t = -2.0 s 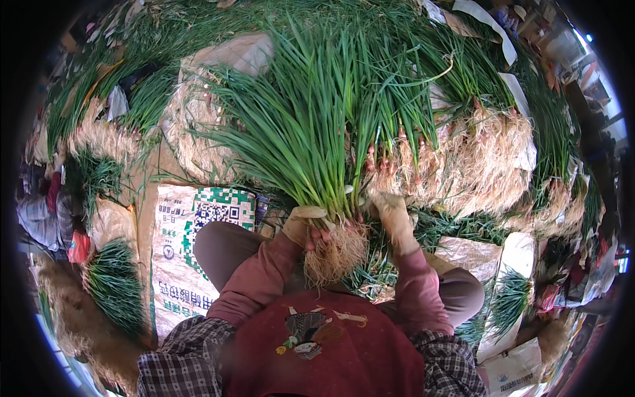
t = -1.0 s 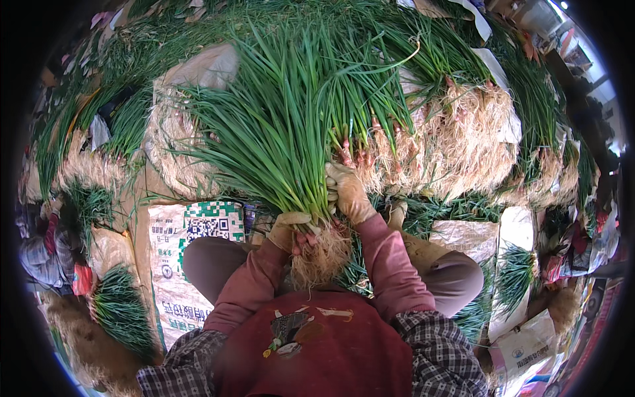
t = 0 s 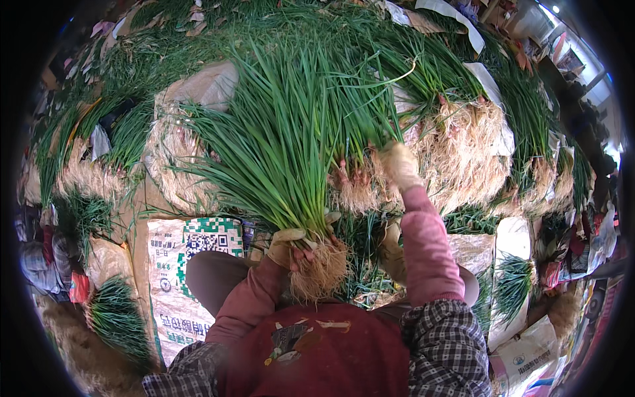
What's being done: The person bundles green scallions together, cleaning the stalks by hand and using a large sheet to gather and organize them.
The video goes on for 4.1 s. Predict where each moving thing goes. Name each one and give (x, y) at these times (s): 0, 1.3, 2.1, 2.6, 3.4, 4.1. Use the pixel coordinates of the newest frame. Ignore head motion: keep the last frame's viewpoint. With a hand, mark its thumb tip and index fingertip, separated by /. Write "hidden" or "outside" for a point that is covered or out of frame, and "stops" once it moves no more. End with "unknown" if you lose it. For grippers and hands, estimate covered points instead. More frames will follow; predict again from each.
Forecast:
large bunch of green scallions: (290, 184) (291, 185) (288, 187) (291, 188) (276, 179) (253, 184)
green scallion: (385, 134) (338, 176) hidden hidden hidden hidden
few green scallions: hidden hidden hidden (372, 121) (386, 114) (347, 123)
left hand: (300, 232)/(326, 209) (299, 231)/(318, 219) (297, 234)/(315, 232) (300, 227)/(314, 237) (293, 226)/(315, 198) (260, 234)/(292, 198)
right hand: (378, 152)/(380, 157) (353, 209)/(349, 212) (337, 201)/(333, 199) (341, 195)/(331, 194) (399, 142)/(404, 140) (355, 167)/(356, 151)

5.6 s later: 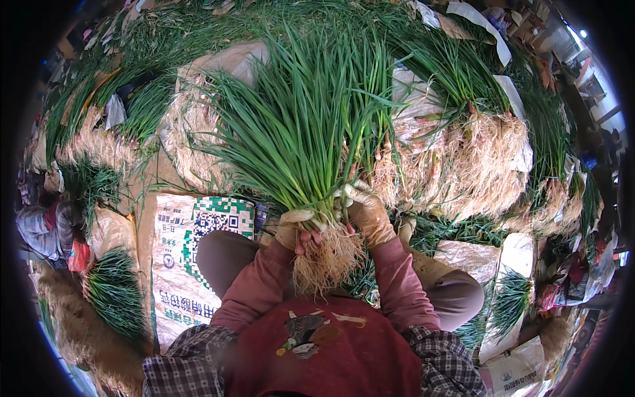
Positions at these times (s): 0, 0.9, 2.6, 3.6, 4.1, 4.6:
large bunch of green scallions: (303, 169) (299, 169) (285, 175) (302, 177) (306, 173) (297, 166)
green scallion: hidden (388, 107) (414, 170) hidden hidden hidden
left hand: (307, 208)/(323, 215) (293, 216)/(324, 202) (275, 224)/(318, 194) (303, 220)/(320, 222) (303, 226)/(333, 205) (289, 227)/(317, 215)
right hand: (347, 187)/(345, 183) (387, 131)/(392, 127) (406, 182)/(402, 178) (339, 186)/(337, 183) (405, 196)/(408, 191) (363, 232)/(359, 218)

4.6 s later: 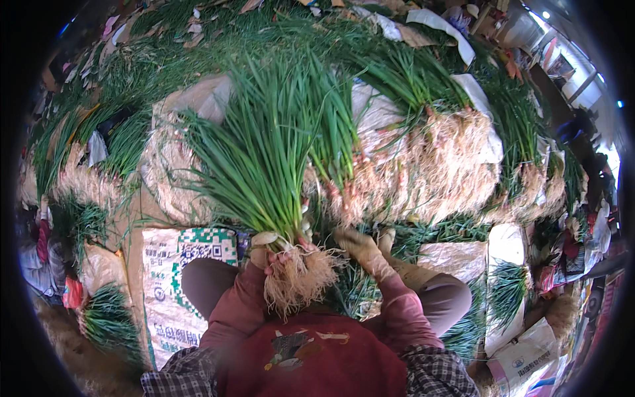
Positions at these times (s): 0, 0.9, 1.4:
large bunch of green scallions: (268, 189) (273, 187) (309, 164)
left hand: (265, 245)/(292, 233) (289, 220)/(309, 220) (350, 163)/(350, 170)
right hand: (341, 246)/(336, 234) (373, 216)/(376, 217) (373, 237)/(363, 230)

